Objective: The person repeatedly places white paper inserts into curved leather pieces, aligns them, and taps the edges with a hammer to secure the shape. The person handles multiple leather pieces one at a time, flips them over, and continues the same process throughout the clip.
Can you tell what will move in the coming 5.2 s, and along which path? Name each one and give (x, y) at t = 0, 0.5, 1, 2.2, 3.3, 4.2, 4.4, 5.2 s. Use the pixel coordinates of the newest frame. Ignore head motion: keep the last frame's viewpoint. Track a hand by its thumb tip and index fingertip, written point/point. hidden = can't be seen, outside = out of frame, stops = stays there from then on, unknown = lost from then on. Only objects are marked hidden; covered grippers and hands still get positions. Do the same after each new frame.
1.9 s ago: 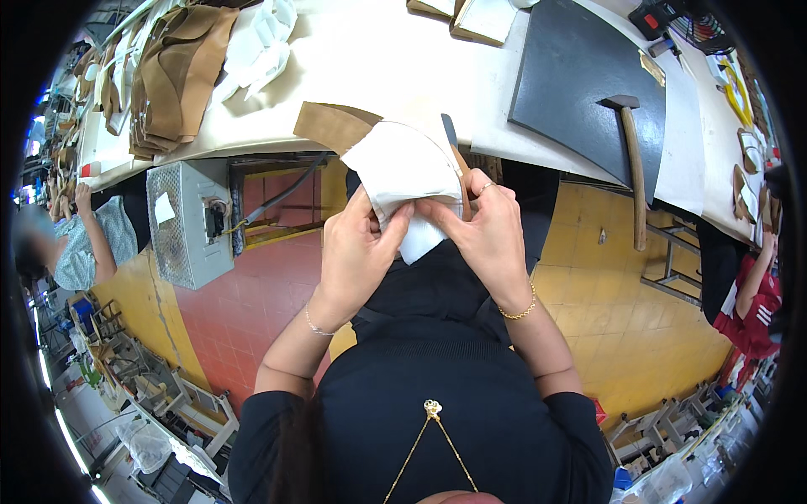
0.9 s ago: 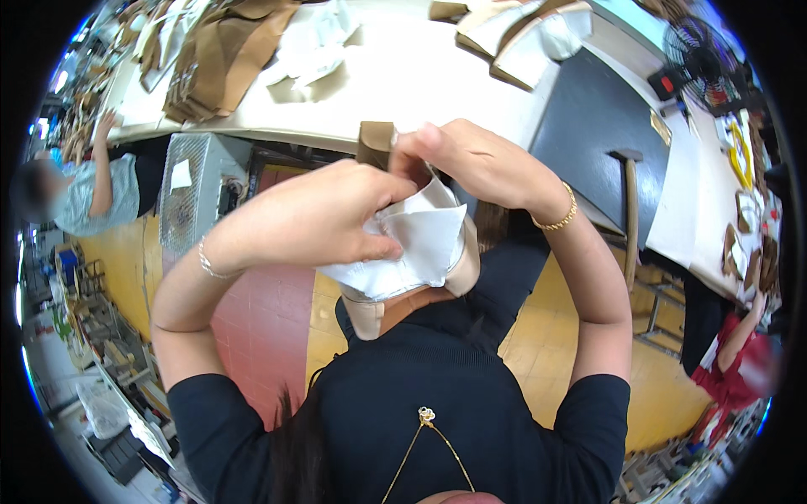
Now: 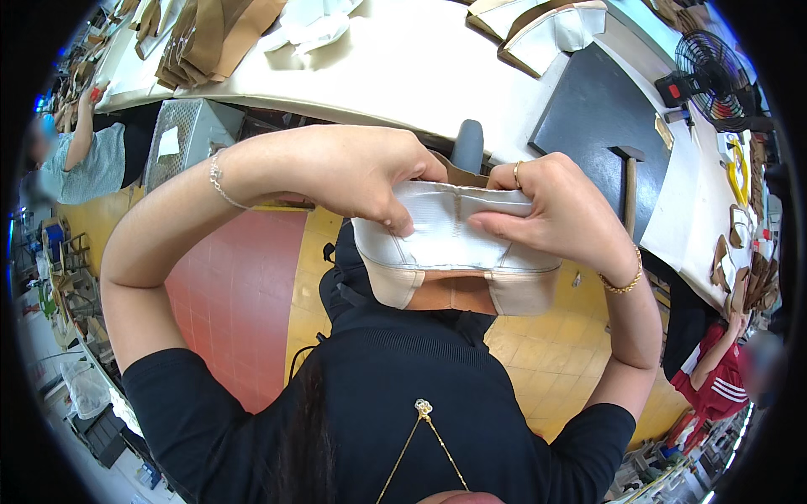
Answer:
brown leather shoe upper with white lining: (454, 246) (486, 237) (474, 220) (421, 193) (426, 197) stops
left hand: (404, 234)/(419, 199) (423, 219)/(436, 160) (417, 279)/(426, 258) (422, 193)/(422, 176) (439, 211)/(431, 190) (440, 212)/(437, 199) (436, 216)/(433, 204) (430, 213)/(426, 192)
right hand: (479, 218)/(501, 202) (502, 211)/(522, 211) (538, 186)/(515, 208) (460, 205)/(465, 192) (451, 199)/(477, 206) (464, 198)/(480, 197) (450, 205)/(478, 182) (463, 204)/(473, 203)

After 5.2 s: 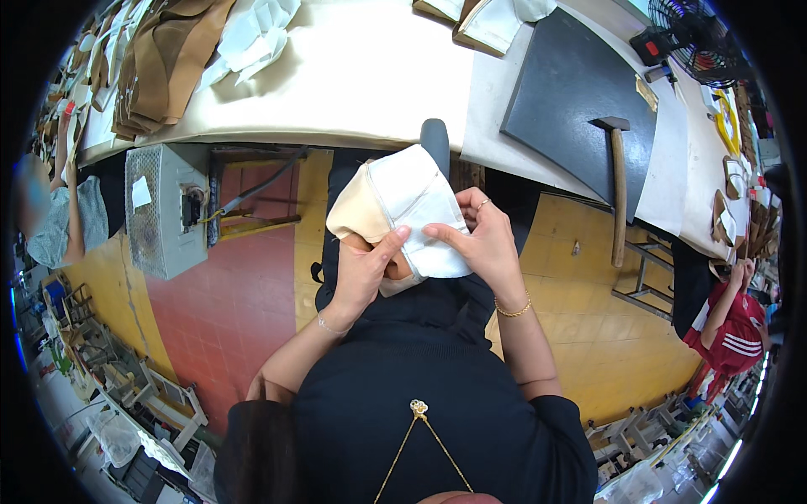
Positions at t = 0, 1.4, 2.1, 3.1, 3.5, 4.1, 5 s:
brown leather shoe upper with white lining: (398, 214) (433, 281) (451, 295) (425, 303) outside (431, 138) (429, 157)
left hand: (403, 227)/(397, 203) (425, 257)/(401, 241) (410, 276)/(398, 263) (374, 271)/(357, 256) (294, 13)/outside (377, 181)/(407, 143) (400, 190)/(404, 138)
right hand: (436, 211)/(449, 206) (447, 254)/(483, 240) (526, 257)/(496, 241) (488, 259)/(495, 242) (578, 31)/(582, 13) (483, 183)/(464, 143) (439, 198)/(456, 156)

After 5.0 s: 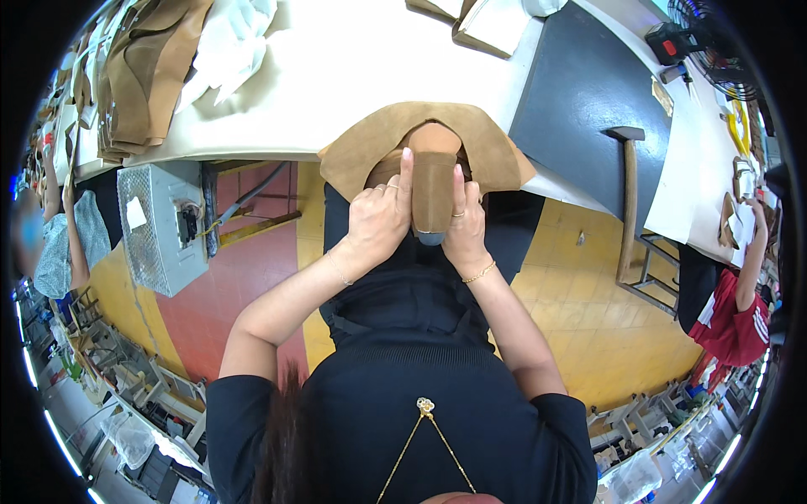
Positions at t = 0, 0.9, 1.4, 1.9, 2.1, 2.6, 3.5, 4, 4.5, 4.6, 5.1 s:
hammer with wooden handle: (630, 192) (630, 192) (632, 158) (517, 215) (491, 226) (483, 251) (498, 171) (466, 185) (473, 236) (475, 241) (613, 149)
left hand: (400, 196)/(402, 145) (437, 215)/(398, 142) (458, 195)/(404, 140) unknown
right hand: (441, 200)/(459, 162) (500, 211)/(502, 170) (626, 142)/(633, 134) (490, 218)/(491, 181) (484, 230)/(486, 191) (476, 255)/(472, 220) (499, 179)/(491, 139) (480, 187)/(455, 144) (473, 241)/(445, 205) (469, 247)/(446, 215) (595, 150)/(607, 126)

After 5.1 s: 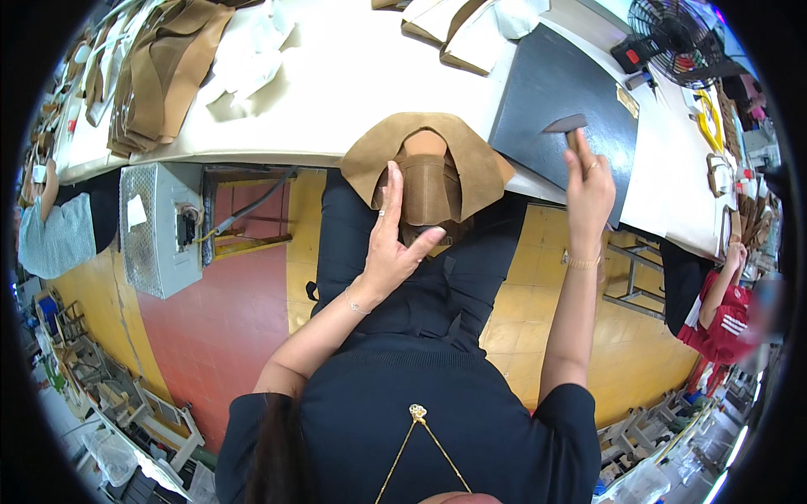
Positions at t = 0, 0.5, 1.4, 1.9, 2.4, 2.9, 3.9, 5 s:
brown leather shoe upper with white lining: (425, 169) (422, 158) (423, 172) (420, 176) outside outside stops
white paper insert: (136, 212) (136, 212) (136, 212) (136, 212) (136, 212) (136, 212) (136, 214) (457, 170)
left hand: (442, 230)/(392, 164) (426, 213)/(410, 160) (354, 182)/(356, 182) (291, 177)/(266, 149) unknown
right hand: (565, 154)/(574, 132) (438, 229)/(440, 166) (476, 196)/(461, 188) (544, 173)/(538, 157) outside outside (460, 76)/(452, 77) (482, 144)/(492, 131)

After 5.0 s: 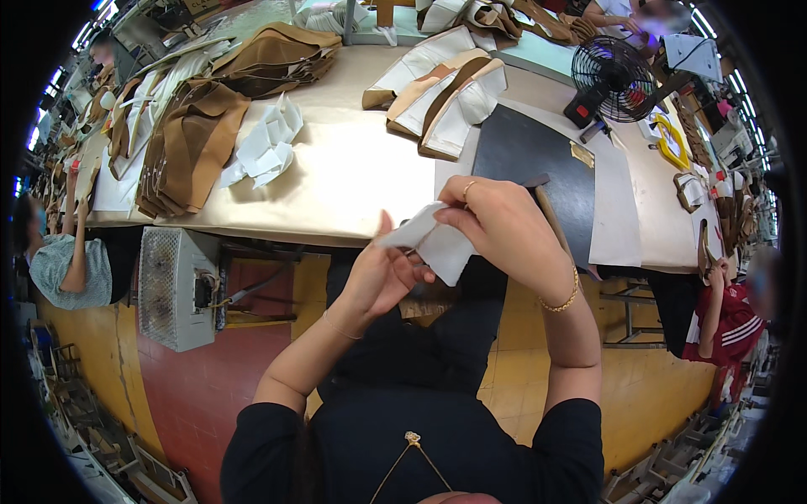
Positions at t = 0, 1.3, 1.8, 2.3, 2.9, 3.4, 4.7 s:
white paper insert: (432, 239) (489, 223) (499, 248) (510, 262) (533, 289) (601, 452) (465, 272)
brown leather shoe upper with white lining: (414, 63) (414, 63) (428, 51) (350, 24) (415, 173) (415, 178) (431, 220)
left hand: (383, 215)/(428, 224) (467, 227)/(460, 197) (361, 66)/(363, 67) outside (363, 133)/(360, 132) (389, 161)/(386, 171) (420, 261)/(434, 253)
right hand: (442, 215)/(450, 205) (501, 214)/(508, 213) (507, 235)/(507, 236) (519, 251)/(517, 249) (547, 283)/(543, 281) (595, 464)/(581, 476) (476, 259)/(476, 252)

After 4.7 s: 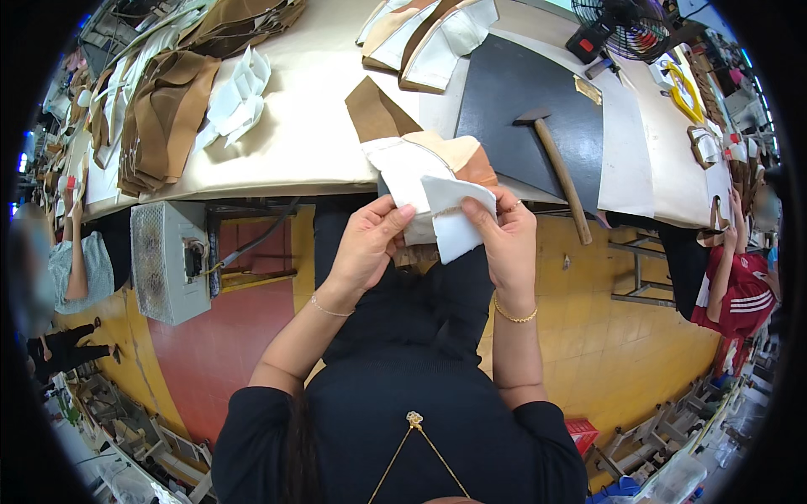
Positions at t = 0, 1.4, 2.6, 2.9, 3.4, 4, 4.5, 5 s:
white paper insert: (456, 214) (433, 221) (432, 230) (432, 229) (425, 247) (403, 252) (403, 257) (410, 258)
brown leather shoe upper with white lining: (416, 157) (416, 161) (409, 167) (409, 167) (400, 172) (387, 175) stops
left hand: (403, 204)/(420, 195) (424, 216)/(426, 201) (432, 223)/(420, 201) (435, 222)/(417, 196) (420, 223)/(403, 194) (395, 229)/(379, 198) (409, 229)/(398, 210) (413, 231)/(399, 212)
right hand: (466, 199)/(466, 192) (463, 227)/(471, 211) (455, 226)/(462, 222) (452, 226)/(460, 221) (467, 221)/(475, 214) (426, 220)/(428, 225) (429, 225)/(430, 229) (419, 234)/(437, 236)

